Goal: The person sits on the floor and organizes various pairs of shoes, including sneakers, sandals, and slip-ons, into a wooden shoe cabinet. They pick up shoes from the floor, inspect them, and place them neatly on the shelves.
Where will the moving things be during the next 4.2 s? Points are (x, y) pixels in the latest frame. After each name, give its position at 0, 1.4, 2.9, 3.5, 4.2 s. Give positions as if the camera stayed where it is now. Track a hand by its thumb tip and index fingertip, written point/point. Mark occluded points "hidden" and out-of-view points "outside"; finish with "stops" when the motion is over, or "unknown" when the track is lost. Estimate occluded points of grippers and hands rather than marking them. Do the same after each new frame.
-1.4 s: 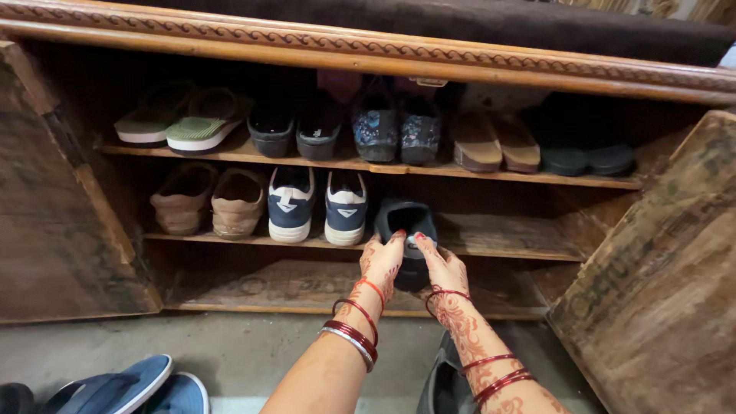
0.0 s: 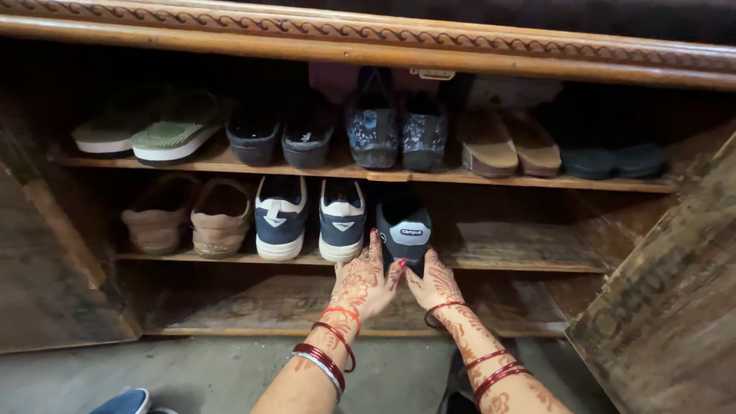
left hand: (404, 261)/(370, 225) (391, 266)/(371, 256) (319, 354)/(272, 308) outside unknown
right hand: (405, 269)/(426, 244) (399, 272)/(418, 255) (345, 329)/(367, 297) outside/(121, 347) outside

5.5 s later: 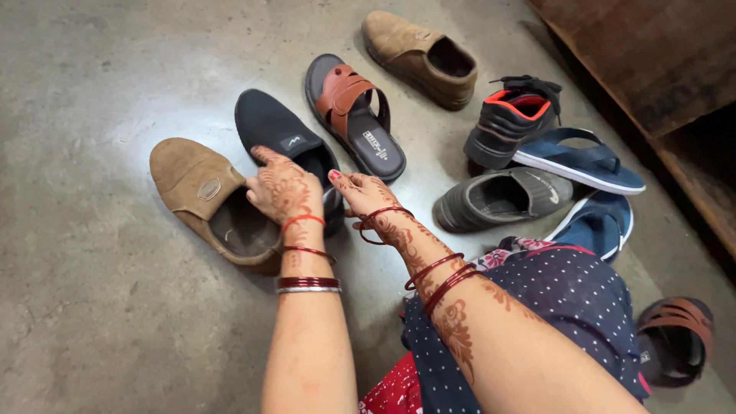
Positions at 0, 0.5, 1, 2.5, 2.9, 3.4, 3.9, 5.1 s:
black slip-on shoe with grey heel patch: (285, 144) (327, 120) (540, 33) outside outside outside outside outside
left hand: (291, 170)/(251, 147) (305, 133)/(292, 128) (501, 87)/(472, 25) outside outside outside outside outside
right hand: (331, 173)/(335, 180) (356, 150)/(372, 132) (565, 94)/(550, 88) outside outside outside outside outside

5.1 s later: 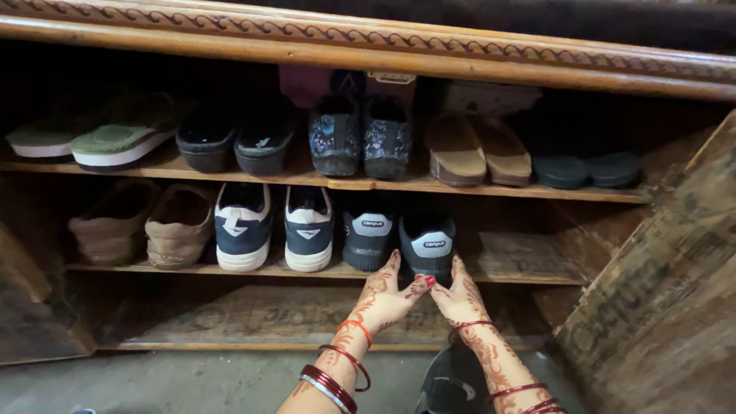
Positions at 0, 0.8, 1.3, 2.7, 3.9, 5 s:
left hand: (431, 282)/(392, 250) (425, 283)/(392, 255) (403, 289)/(392, 253) outside/(43, 410) outside outside
right hand: (428, 284)/(455, 251) (413, 269)/(447, 242) (415, 275)/(450, 251) (204, 396)/(266, 333) outside outside

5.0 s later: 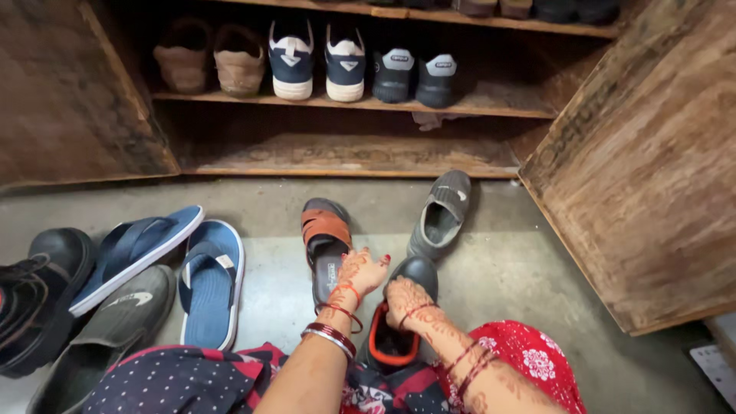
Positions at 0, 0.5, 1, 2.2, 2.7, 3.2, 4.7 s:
black lace-up boot with orange lining: (403, 316) (375, 279) (385, 251) (419, 225) (495, 166) (522, 114) (522, 67)
left hand: (388, 257)/(365, 248) (359, 236)/(361, 235) (388, 266)/(366, 243) (399, 212)/(389, 206) (486, 152)/(467, 140) (540, 146)/(502, 92) (519, 102)/(484, 72)
right hand: (377, 314)/(384, 274) (366, 250)/(363, 236) (388, 261)/(396, 230) (435, 228)/(430, 216) (509, 169)/(496, 166) (528, 132)/(519, 130) (522, 99)/(521, 93)

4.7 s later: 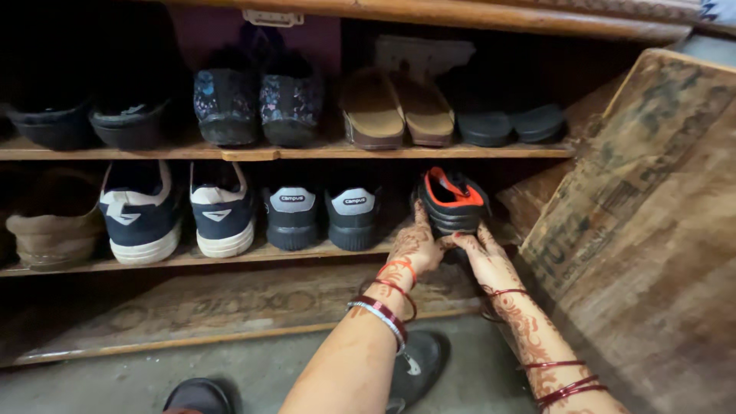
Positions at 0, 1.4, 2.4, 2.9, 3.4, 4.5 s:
black lace-up boot with orange lining: (451, 204) (463, 202) (475, 195) stops
left hand: (458, 241)/(410, 198) (464, 243)/(433, 197) (447, 283)/(421, 227) (395, 286)/(346, 242) (129, 381)/(21, 309) unknown
right hand: (460, 238)/(459, 224) (469, 236)/(491, 228) (461, 246)/(493, 239) (420, 283)/(469, 252) (184, 339)/(270, 265) outside

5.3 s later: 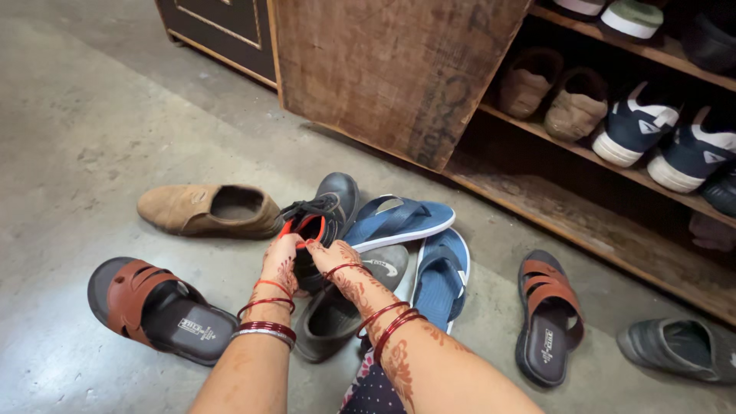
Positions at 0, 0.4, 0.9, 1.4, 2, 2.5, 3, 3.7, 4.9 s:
black lace-up boot with orange lining: (319, 228) (314, 213) (387, 182) (532, 193) outside outside outside outside outside
left hand: (301, 233)/(301, 235) (306, 217)/(306, 218) (408, 193)/(395, 188) (597, 225)/(560, 208) outside outside outside outside outside
right hand: (307, 241)/(332, 257) (315, 219)/(338, 239) (410, 188)/(434, 199) (621, 230)/(607, 230) outside outside outside outside outside

